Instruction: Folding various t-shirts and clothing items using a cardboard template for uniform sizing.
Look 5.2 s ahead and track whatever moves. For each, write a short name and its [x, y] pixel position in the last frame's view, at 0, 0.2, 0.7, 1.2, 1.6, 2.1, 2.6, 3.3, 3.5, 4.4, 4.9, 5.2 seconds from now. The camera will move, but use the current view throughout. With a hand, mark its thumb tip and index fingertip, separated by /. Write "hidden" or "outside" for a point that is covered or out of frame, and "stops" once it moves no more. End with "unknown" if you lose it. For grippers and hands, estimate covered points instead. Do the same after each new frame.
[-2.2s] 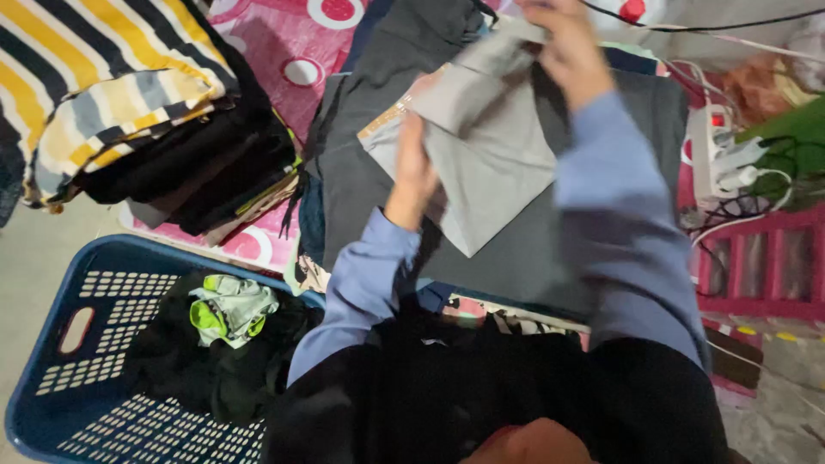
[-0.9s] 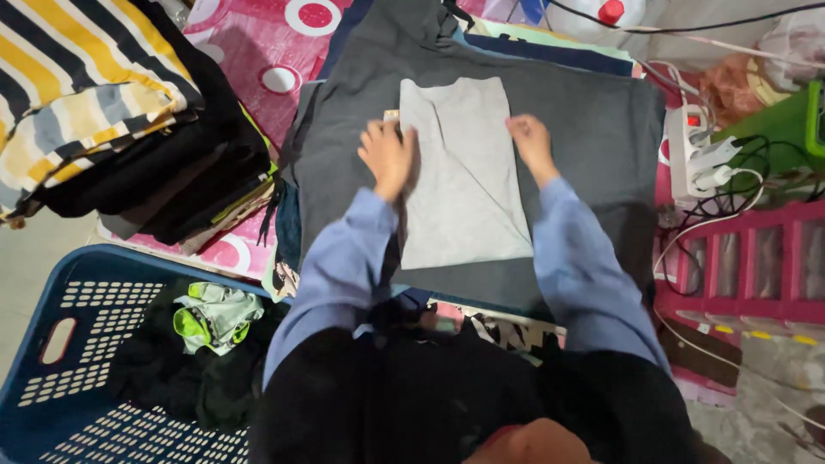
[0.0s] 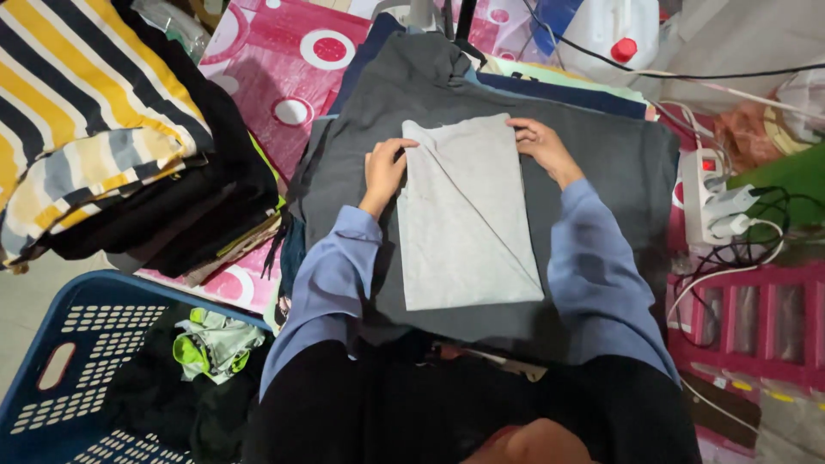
light grey t-shirt: [467, 214] [467, 219] [471, 226] [474, 229] [473, 225] [473, 218] [485, 191] [462, 197] [465, 191] [196, 45] [169, 43] [188, 62]
brown cardboard template: hidden hidden hidden hidden hidden hidden hidden hidden [420, 254] [236, 99] [238, 126] [270, 149]
left hand: [408, 154]/[416, 144] [408, 159]/[417, 147] [413, 162]/[430, 147] [416, 155]/[431, 135] [408, 155]/[419, 148] [410, 141]/[411, 133] [429, 112]/[421, 108] [408, 270]/[424, 253] [405, 212]/[395, 197] [32, 50]/[51, 32] [15, 53]/[28, 56] [3, 11]/[32, 6]
right hand: [515, 145]/[506, 121] [511, 154]/[498, 135] [512, 159]/[488, 155] [504, 150]/[492, 137] [521, 149]/[516, 147] [516, 130]/[512, 126] [557, 100]/[550, 103] [521, 270]/[509, 263] [538, 216]/[530, 211] outside outside outside

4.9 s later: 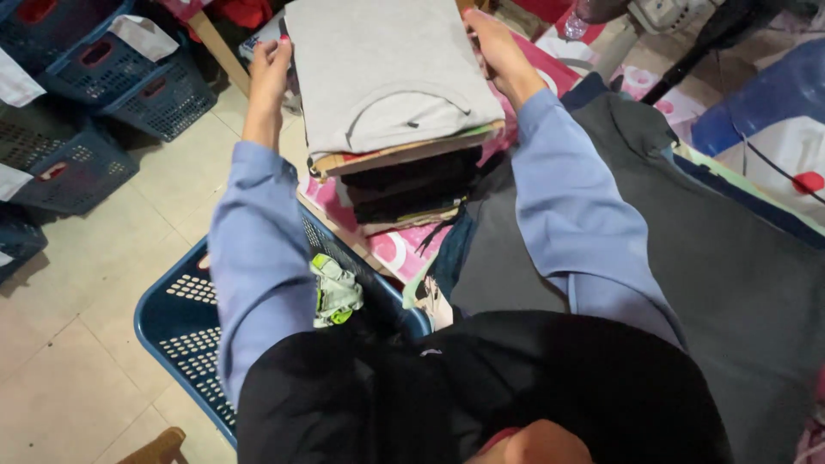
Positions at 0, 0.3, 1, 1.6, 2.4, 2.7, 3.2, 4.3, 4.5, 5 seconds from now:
light grey t-shirt: [391, 71] [392, 88] [401, 81] [393, 81] [394, 64] [404, 65] hidden [397, 81] stops
brown cardboard template: [406, 150] [418, 173] [421, 167] [407, 166] [387, 149] [381, 158] [396, 166] [675, 329] [657, 331] [714, 337]
left hand: [288, 44]/[290, 47] [293, 12]/[308, 12] [306, 9]/[312, 17] [314, 47]/[321, 45] [302, 52]/[313, 63] [305, 6]/[320, 21] unknown
right hand: [463, 17]/[448, 28] outside outside [448, 15]/[441, 18] [420, 146]/[422, 127] [406, 153]/[393, 142] [417, 164]/[417, 160] [814, 350]/outside [742, 277]/[758, 263] [470, 3]/[463, 7]

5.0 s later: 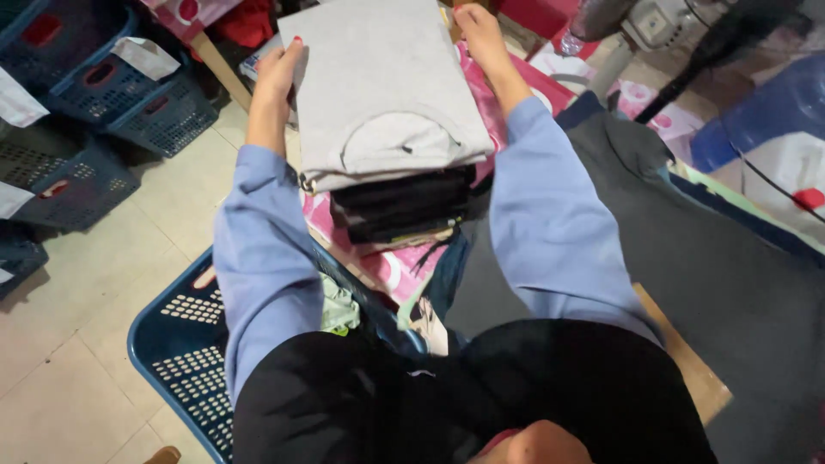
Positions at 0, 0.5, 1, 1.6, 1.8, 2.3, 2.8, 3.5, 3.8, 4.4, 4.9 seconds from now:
light grey t-shirt: [384, 88] [384, 96] [383, 93] [355, 82] [362, 88] [378, 102] [383, 97] [390, 118] [365, 141] stops
left hand: [299, 43]/[304, 56] [287, 12]/[293, 19] [305, 73]/[287, 60] [406, 181]/[398, 126] [320, 103]/[311, 85] [313, 159]/[317, 164] [312, 132]/[306, 138] [324, 161]/[312, 137] [293, 151]/[304, 140] [348, 167]/[369, 165] [358, 240]/[347, 221]
right hand: [457, 13]/[450, 17] outside [438, 4]/outside [354, 62]/[343, 34] [366, 79]/[354, 49] [481, 125]/[478, 136] [486, 112]/[479, 123] [475, 142]/[469, 127] [491, 137]/[486, 118] [482, 166]/[468, 165] [585, 266]/[601, 250]

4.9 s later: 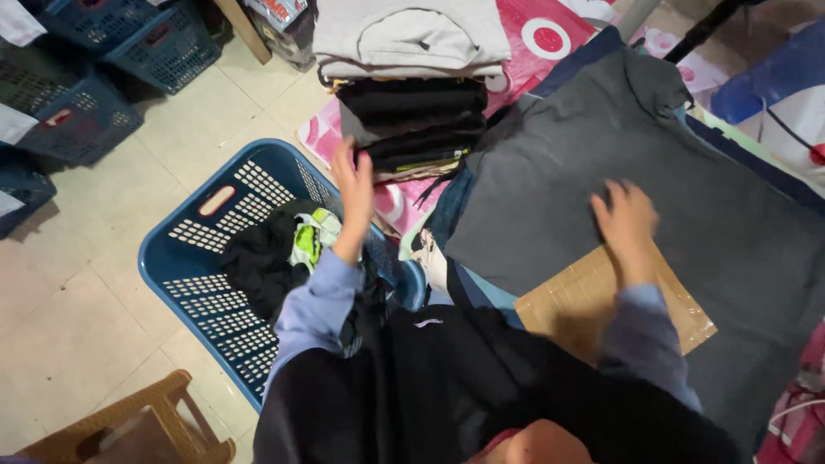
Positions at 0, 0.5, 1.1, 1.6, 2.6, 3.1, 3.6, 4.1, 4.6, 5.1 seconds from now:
brown cardboard template: [606, 309] [577, 247] [540, 149] [547, 146] [548, 172] [553, 158] stops
dark grey t-shirt: [651, 206] [651, 206] [651, 206] [651, 206] [683, 235] [766, 244] [728, 231] [706, 225] [705, 226] [686, 241]
left hand: [366, 157]/[355, 139] [447, 180]/[440, 170] [464, 170]/[448, 163] [455, 166]/[451, 155] [442, 206]/[444, 210] [478, 169]/[494, 159] [500, 274]/[481, 253] [559, 185]/[565, 175] [529, 216]/[532, 183] [531, 216]/[529, 182]
right hand: [592, 198]/[610, 182] [593, 154]/[604, 151] [476, 172]/[490, 121] [475, 198]/[463, 161] [519, 203]/[507, 154] [518, 200]/[501, 156] [524, 200]/[503, 155] [532, 195]/[516, 148] [553, 177]/[554, 146] [594, 275]/[601, 251]

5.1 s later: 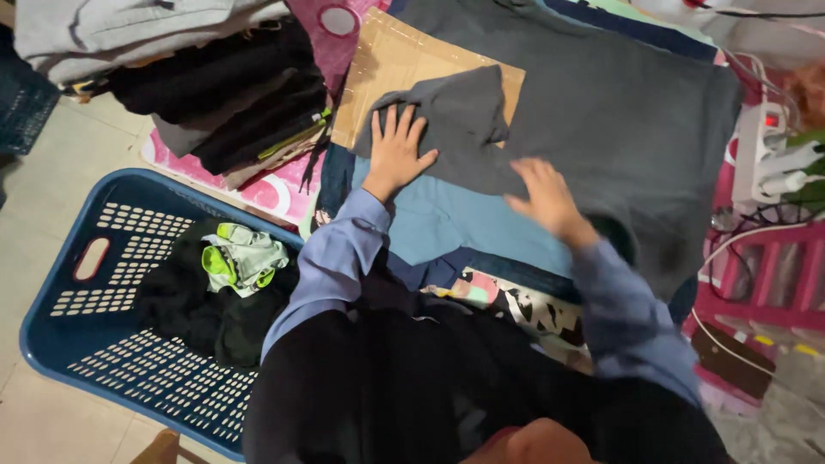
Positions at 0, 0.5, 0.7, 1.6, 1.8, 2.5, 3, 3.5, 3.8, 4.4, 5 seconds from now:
brown cardboard template: [419, 80] [419, 80] [419, 80] [419, 80] [419, 80] [419, 80] [361, 61] [370, 61] stops
dark grey t-shirt: [567, 129] [554, 132] [554, 132] [565, 105] [561, 91] [547, 89] [535, 87] [537, 87] [537, 87] [547, 85] [555, 91]
left hand: [437, 153]/[422, 118] [433, 157]/[418, 124] [430, 159]/[415, 125] [431, 146]/[416, 112] [432, 143]/[417, 110] [385, 129]/[361, 111] [354, 127]/[326, 115] [416, 137]/[411, 112] [418, 113]/[407, 78] [415, 106]/[403, 71] [418, 100]/[404, 71]
right hand: [516, 188]/[514, 163] [736, 231]/[739, 225] [723, 194]/[735, 192] outside [483, 3]/[487, 7] [416, 14]/outside [403, 48]/[386, 8] [400, 45]/[386, 8] [399, 41]/[387, 4] outside outside

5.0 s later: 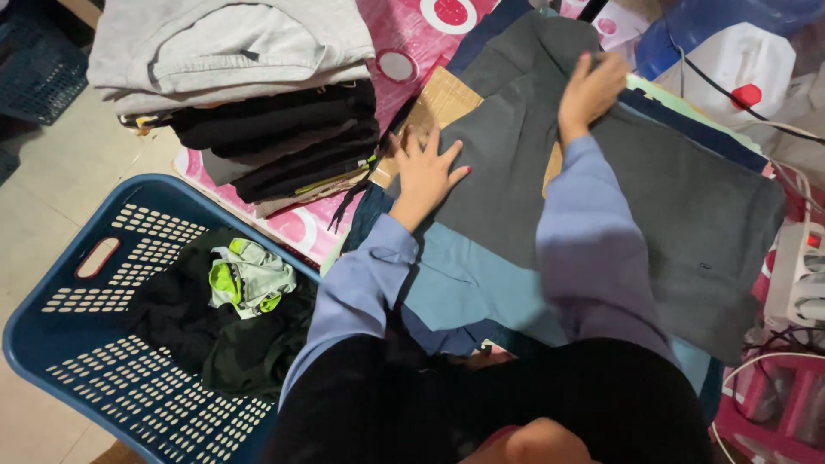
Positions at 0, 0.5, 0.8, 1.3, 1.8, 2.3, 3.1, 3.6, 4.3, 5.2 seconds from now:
dark grey t-shirt: [606, 187] [601, 215] [592, 234] [584, 232] [587, 235] [599, 245] [600, 243] [591, 233] [570, 217] [571, 219]
left hand: [469, 169]/[461, 139] [472, 170]/[467, 144] [461, 145]/[469, 117] [473, 227]/[465, 216] [468, 233]/[461, 222] [442, 247]/[450, 224] [449, 168]/[446, 175] [489, 181]/[483, 150] [505, 180]/[513, 150] [465, 156]/[444, 116]
right hand: [582, 55]/[598, 59] [523, 177]/[518, 166] [489, 254]/[478, 233] [485, 229]/[494, 225] [482, 232]/[487, 221] [497, 256]/[497, 243] [540, 198]/[542, 203] [516, 216]/[521, 205] [783, 260]/[784, 260] [708, 333]/[733, 331]

